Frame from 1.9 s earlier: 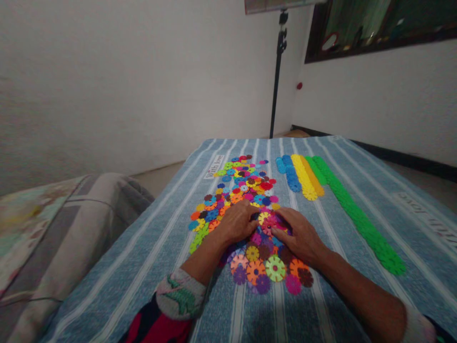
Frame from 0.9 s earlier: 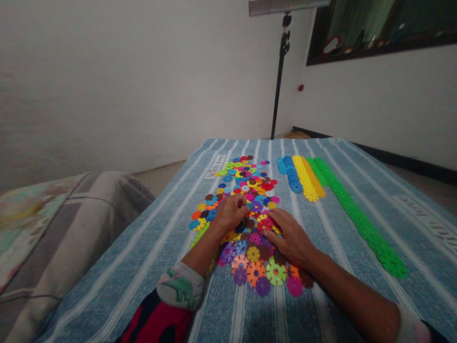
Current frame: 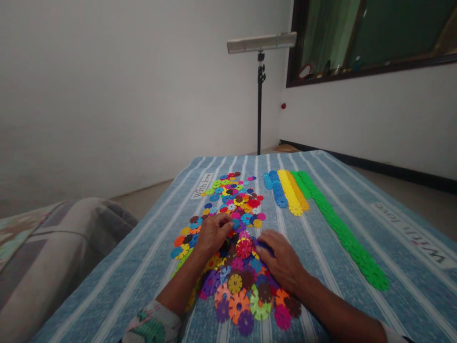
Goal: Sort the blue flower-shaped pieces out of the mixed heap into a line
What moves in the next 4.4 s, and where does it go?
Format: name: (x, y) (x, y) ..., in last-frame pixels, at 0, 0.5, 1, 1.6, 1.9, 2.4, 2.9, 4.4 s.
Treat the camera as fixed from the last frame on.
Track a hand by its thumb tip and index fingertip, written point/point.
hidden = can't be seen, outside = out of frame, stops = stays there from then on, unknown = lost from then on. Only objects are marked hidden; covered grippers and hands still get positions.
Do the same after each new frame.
small light blue flower piece: (233, 222) (264, 186) (266, 182) (270, 190) stops
left hand: (231, 224)/(232, 227) (259, 188)/(263, 188) (263, 187)/(267, 187) (237, 224)/(241, 224) (227, 231)/(230, 233) (209, 237)/(215, 238) (225, 245)/(231, 244) (238, 249)/(235, 251)
right hand: (258, 246)/(257, 247) (257, 251)/(253, 248) (257, 251)/(253, 249) (257, 251)/(256, 253) (256, 252)/(256, 254) (263, 244)/(257, 250) stops

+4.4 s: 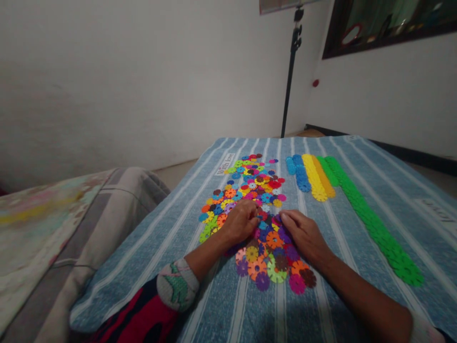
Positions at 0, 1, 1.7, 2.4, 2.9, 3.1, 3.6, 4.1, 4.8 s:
blue flower piece: hidden hidden hidden hidden hidden hidden (274, 211) (273, 211) (309, 182)
heap of multicolored flower pieces: (254, 218) (246, 215) (245, 213) (245, 212) (242, 206) (237, 205) (239, 201) stops
left hand: (256, 220)/(253, 221) (235, 205)/(234, 209) (253, 220)/(254, 222) (245, 211)/(246, 212) (252, 220)/(252, 220) (260, 248)/(263, 248) (246, 213)/(247, 215) (241, 205)/(242, 208) (238, 202)/(239, 208)
right hand: (281, 215)/(276, 219) (244, 221)/(248, 199) (259, 224)/(255, 208) (269, 246)/(268, 230) (266, 245)/(267, 223) (268, 237)/(270, 221) (271, 227)/(272, 221) (266, 221)/(270, 223) (307, 179)/(306, 185)

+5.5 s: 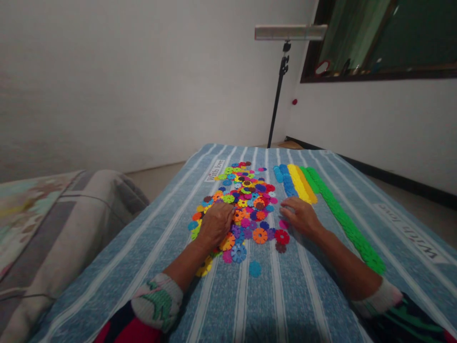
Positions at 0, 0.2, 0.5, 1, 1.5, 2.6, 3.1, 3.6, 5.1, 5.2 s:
light blue flower piece: (255, 269) (255, 269) (255, 268) (259, 240) (263, 227) (278, 175) (277, 174) (278, 177) (283, 179) (283, 179)
left hand: (233, 211)/(233, 216) (234, 214)/(234, 218) (234, 215)/(234, 219) (244, 218)/(244, 225) (261, 229)/(263, 235) (273, 178)/(276, 180) (272, 177)/(275, 176) (273, 181)/(275, 180) (269, 207)/(263, 208) (269, 208)/(264, 208)
right hand: (281, 209)/(278, 208) (277, 223)/(272, 224) (255, 270)/(258, 262) (261, 239)/(257, 243) (266, 225)/(262, 226) (287, 230)/(284, 234) (286, 230)/(285, 235) stops

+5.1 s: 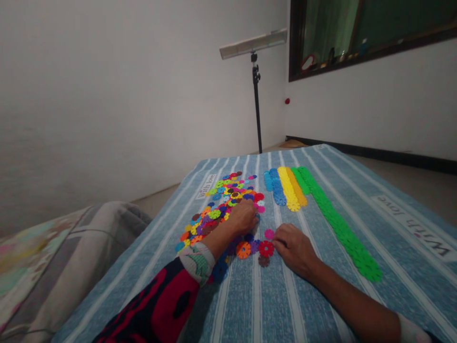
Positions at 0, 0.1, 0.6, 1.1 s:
light blue flower piece: (256, 218) (257, 217) (263, 199) (268, 186)
left hand: (257, 218)/(253, 219) (257, 219)/(253, 220) (262, 196)/(262, 199) (266, 186)/(267, 185)

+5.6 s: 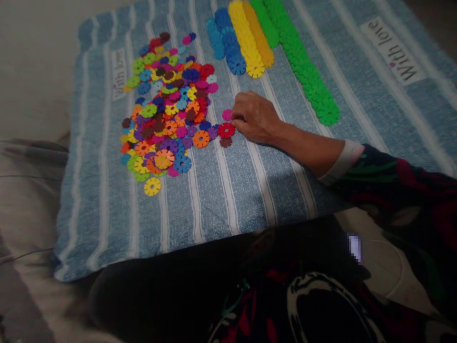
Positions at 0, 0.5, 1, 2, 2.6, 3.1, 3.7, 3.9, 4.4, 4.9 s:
red flower piece: (226, 131) (226, 131) (226, 131) (213, 126) (206, 124) (199, 125) (191, 130) (188, 130) (194, 135) (191, 133)
heap of multicolored flower pieces: (166, 111) (166, 111) (166, 111) (166, 111) (166, 111) (166, 111) (166, 111) (166, 111) (146, 118) (141, 116)
right hand: (231, 119)/(233, 126) (230, 124)/(233, 131) (229, 125)/(232, 133) (229, 118)/(232, 125) (231, 119)/(231, 127) (228, 125)/(231, 132) (218, 117)/(223, 128) (215, 119)/(220, 128) stops

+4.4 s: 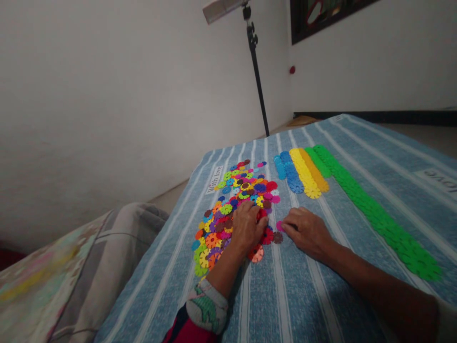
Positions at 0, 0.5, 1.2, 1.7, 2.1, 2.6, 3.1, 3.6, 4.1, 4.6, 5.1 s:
small light blue flower piece: hidden (252, 203) (252, 203) (252, 203) (252, 203) (253, 215) (255, 213) (258, 213) (268, 193) (279, 171) (277, 176)
left hand: (266, 217)/(263, 211) (257, 215)/(256, 213) (260, 222)/(259, 217) (256, 222)/(262, 218) (260, 223)/(259, 216) (257, 220)/(256, 221) (254, 216)/(256, 220) (256, 215)/(260, 215) (266, 196)/(269, 196) (278, 175)/(281, 174) (274, 178)/(275, 175)

